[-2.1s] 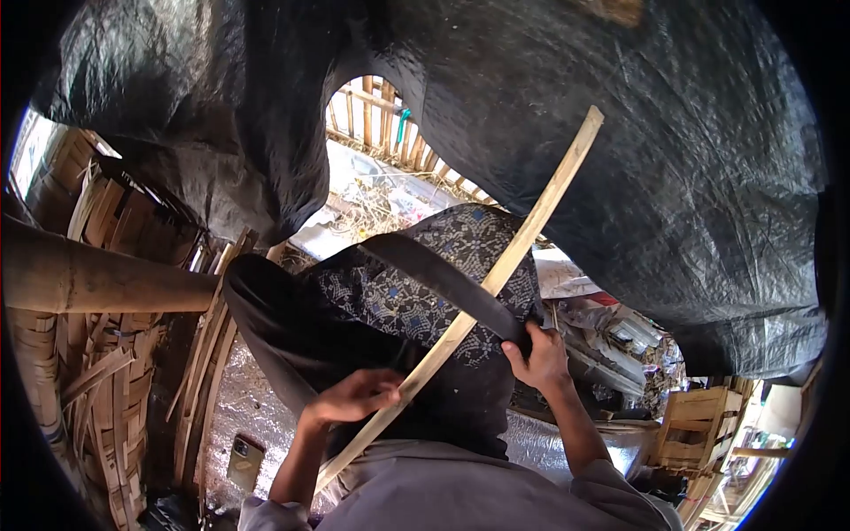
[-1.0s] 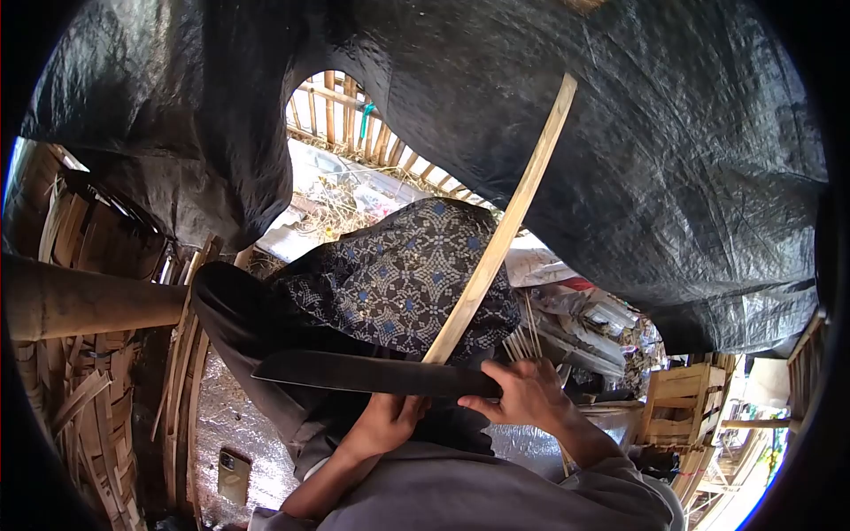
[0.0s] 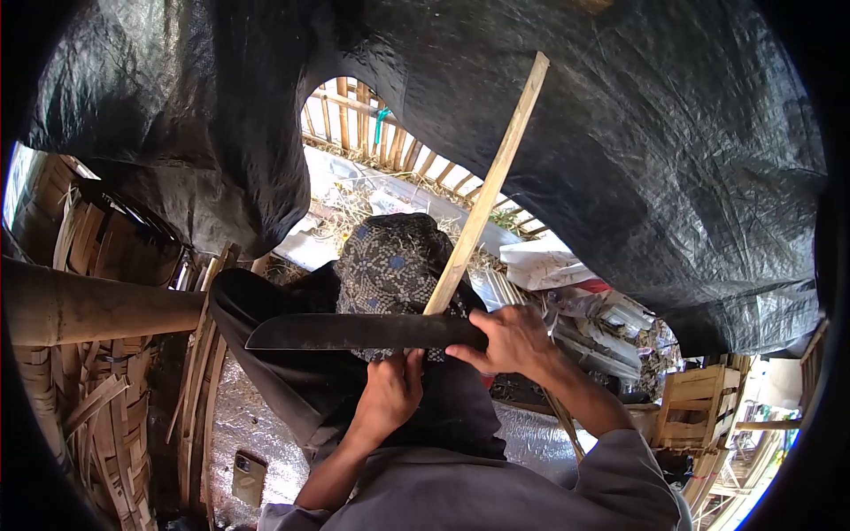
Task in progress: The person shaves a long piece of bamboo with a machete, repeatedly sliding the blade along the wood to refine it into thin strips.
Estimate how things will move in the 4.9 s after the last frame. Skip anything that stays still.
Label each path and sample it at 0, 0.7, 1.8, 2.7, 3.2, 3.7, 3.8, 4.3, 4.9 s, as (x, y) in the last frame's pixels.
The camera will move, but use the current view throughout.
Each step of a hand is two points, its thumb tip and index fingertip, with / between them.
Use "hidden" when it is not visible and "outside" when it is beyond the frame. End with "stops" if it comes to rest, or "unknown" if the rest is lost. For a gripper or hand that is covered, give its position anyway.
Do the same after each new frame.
long flat bamboo strip: (458, 262) (442, 248) (451, 221) (454, 233) (447, 243) (456, 248) (457, 250) (463, 258) (474, 259)
machete: (379, 332) (482, 153) (384, 287) (411, 221) (384, 261) (392, 264) (380, 294) (393, 309) (402, 311)
left hand: (421, 350)/(417, 360) (405, 368)/(405, 390) (401, 344)/(404, 361) (410, 348)/(409, 368) (409, 343)/(403, 357) (415, 361)/(418, 374) (415, 353)/(421, 366) (407, 375)/(412, 395) (445, 337)/(446, 352)
right hand: (452, 350)/(482, 327) (516, 208)/(530, 248) (460, 309)/(482, 296) (458, 261)/(491, 265) (448, 292)/(476, 280) (456, 307)/(481, 297) (447, 327)/(480, 310) (455, 339)/(494, 316) (466, 348)/(503, 310)

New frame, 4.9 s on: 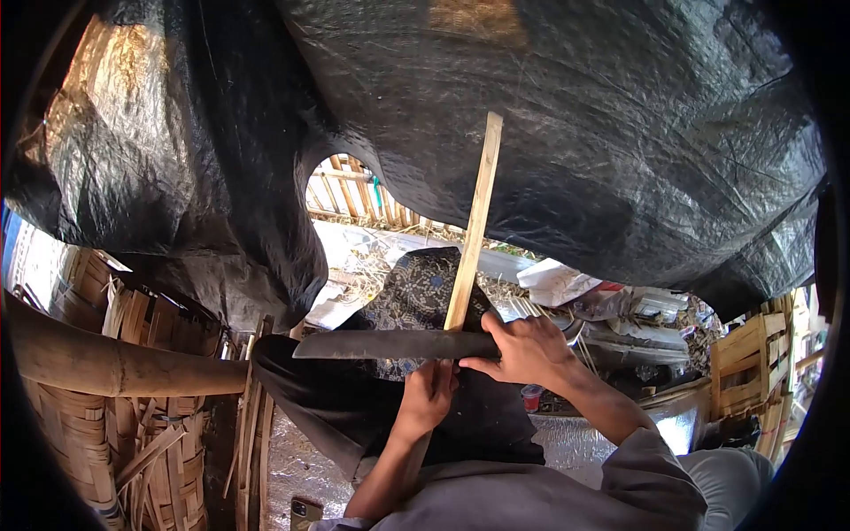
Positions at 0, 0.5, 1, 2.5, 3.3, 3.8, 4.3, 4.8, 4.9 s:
long flat bamboo strip: (462, 292) (457, 272) (455, 270) (443, 282) (451, 288) (471, 291) (473, 288) (472, 287) (479, 270)
machete: (409, 345) (395, 324) (406, 322) (435, 252) (444, 256) (456, 206) (452, 218) (429, 239) (418, 295)
left hand: (450, 361)/(455, 374) (445, 337)/(451, 347) (443, 332)/(448, 347) (435, 340)/(432, 351) (444, 330)/(447, 349) (460, 350)/(455, 355) (463, 346)/(454, 354) (464, 338)/(454, 351) (466, 338)/(456, 351)
right hand: (468, 367)/(497, 329) (453, 343)/(477, 312) (467, 329)/(490, 293) (481, 289)/(495, 288) (500, 299)/(517, 289) (504, 257)/(522, 268) (499, 260)/(520, 266) (487, 273)/(520, 270) (488, 300)/(517, 281)

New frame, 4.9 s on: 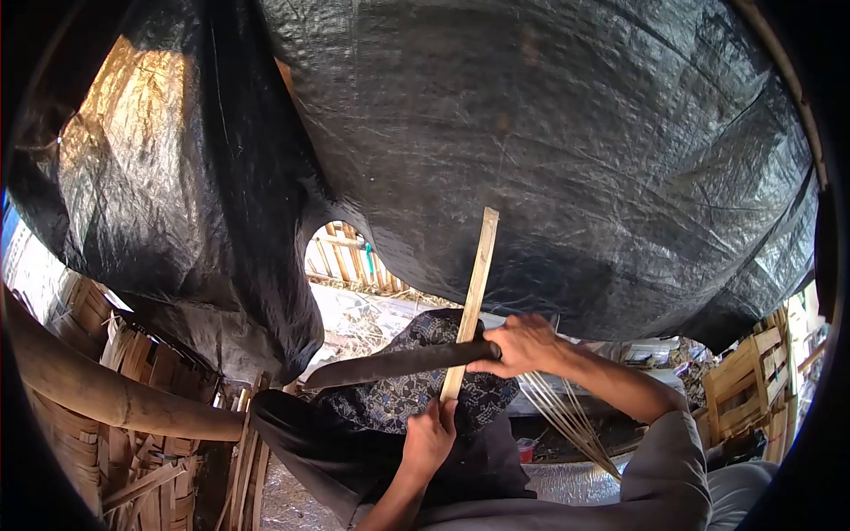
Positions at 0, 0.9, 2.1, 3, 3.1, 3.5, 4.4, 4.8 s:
long flat bamboo strip: (465, 339) (450, 359) (460, 395) (460, 397) (461, 397) (461, 398) (463, 405) (462, 407)
machete: (409, 361) (406, 305) (414, 328) (413, 323) (413, 322) (418, 325) (432, 309) (432, 310)
left hand: (453, 399)/(444, 411) (348, 484)/(441, 505) (412, 425)/(402, 419) (436, 430)/(431, 421) (439, 430)/(434, 421) (408, 424)/(406, 422) (411, 450)/(402, 440) (433, 451)/(427, 439)
right hand: (473, 365)/(500, 347) (467, 341)/(492, 330) (472, 376)/(496, 359) (474, 374)/(496, 366) (476, 373)/(499, 364) (477, 375)/(497, 366) stops

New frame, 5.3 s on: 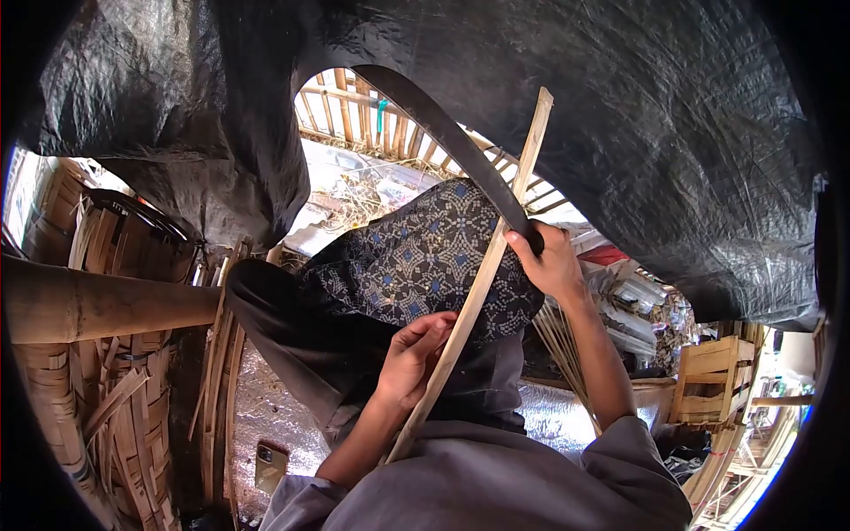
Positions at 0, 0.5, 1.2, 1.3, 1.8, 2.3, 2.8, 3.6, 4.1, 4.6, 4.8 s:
long flat bamboo strip: (483, 281) (484, 279) (486, 280) (488, 280) (486, 278) (486, 279) (481, 261) (478, 247) (477, 250) (476, 247) (476, 254)
machete: (462, 150) (463, 150) (467, 147) (479, 147) (458, 185) (461, 182) (428, 227) (486, 164) (499, 149) (548, 115) (480, 225)
left hand: (440, 322)/(452, 313) (449, 325)/(468, 327) (440, 354)/(457, 385) (458, 362)/(453, 382) (440, 347)/(453, 371) (439, 345)/(454, 364) (431, 335)/(444, 373) (426, 331)/(442, 376) (429, 330)/(446, 373) (423, 335)/(440, 377) (425, 337)/(441, 378)
right hand: (508, 233)/(522, 238) (508, 234)/(522, 240) (512, 234)/(529, 240) (523, 238)/(537, 245) (526, 253)/(545, 247) (522, 257)/(543, 252) (502, 283)/(528, 261) (542, 232)/(552, 244) (550, 223)/(559, 251) (583, 186)/(586, 229) (546, 261)/(560, 252)

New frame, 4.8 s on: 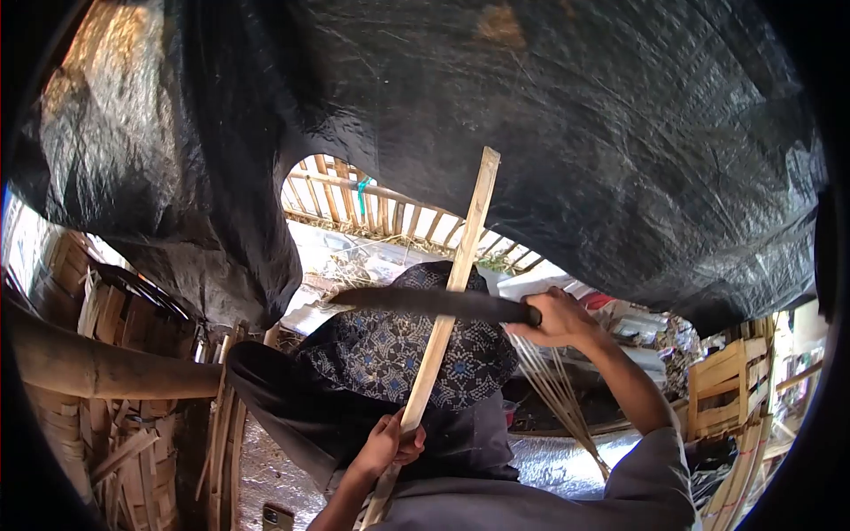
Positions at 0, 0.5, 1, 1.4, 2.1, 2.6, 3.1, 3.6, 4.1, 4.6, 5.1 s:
long flat bamboo strip: (441, 332) (450, 328) (449, 319) (458, 314) (445, 309) (436, 305) (425, 308) (417, 308) (415, 308) (418, 296) (404, 304)
machete: (445, 304) (490, 294) (533, 290) (516, 228) (434, 280) (427, 271) (436, 234) (431, 236) (451, 200) (463, 293) (494, 338)
left hand: (402, 408)/(418, 442) (407, 408)/(425, 441) (406, 383)/(404, 389) (435, 346)/(417, 336) (437, 364)/(414, 374) (425, 365)/(409, 376) (423, 365)/(409, 378) (423, 365)/(407, 380) (419, 363)/(413, 383) (413, 366)/(412, 382) (388, 366)/(398, 396)
right hand: (508, 330)/(526, 317) (516, 302)/(545, 310) (537, 324)/(537, 349) (542, 324)/(546, 331) (500, 328)/(516, 296) (492, 306)/(513, 287) (499, 269)/(518, 265) (493, 267)/(516, 264) (500, 235)/(521, 243) (473, 305)/(482, 332) (491, 368)/(487, 390)

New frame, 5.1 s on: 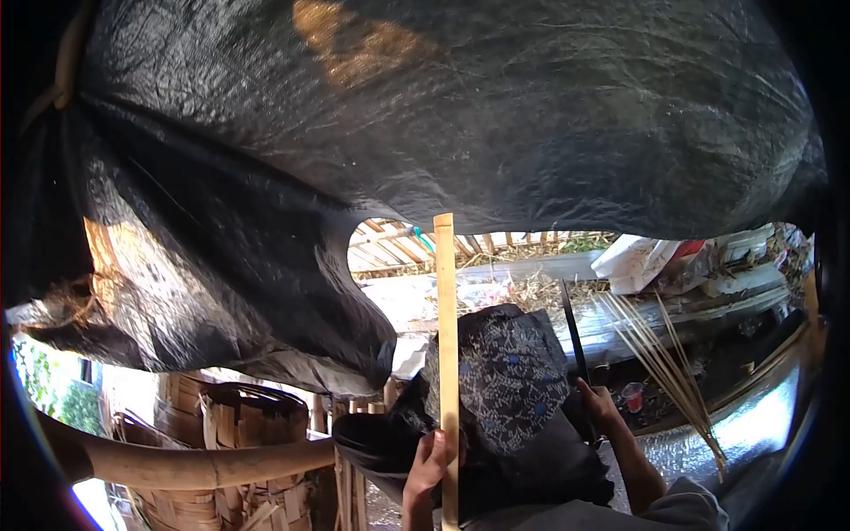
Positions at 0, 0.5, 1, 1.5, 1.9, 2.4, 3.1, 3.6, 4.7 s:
long flat bamboo strip: (449, 365) (453, 364) (460, 393) (470, 398) (465, 405) (470, 406) (461, 416) (456, 421) (466, 408)
machete: (578, 348) (545, 270) (493, 339) (449, 333) (476, 352) (448, 353) (431, 317) (409, 349) (545, 296)
left hand: (440, 429)/(461, 450) (457, 413)/(449, 416) (467, 440)/(461, 439) (462, 439)/(474, 454) (463, 442)/(472, 457) (469, 438)/(479, 450) (462, 439)/(469, 445) (452, 431)/(469, 447) (464, 410)/(478, 434)
right hand: (579, 383)/(581, 404) (568, 351)/(571, 379) (535, 404)/(548, 410) (525, 399)/(538, 389) (531, 399)/(556, 383) (513, 390)/(544, 357) (504, 345)/(535, 324) (480, 373)/(517, 335) (563, 317)/(591, 344)

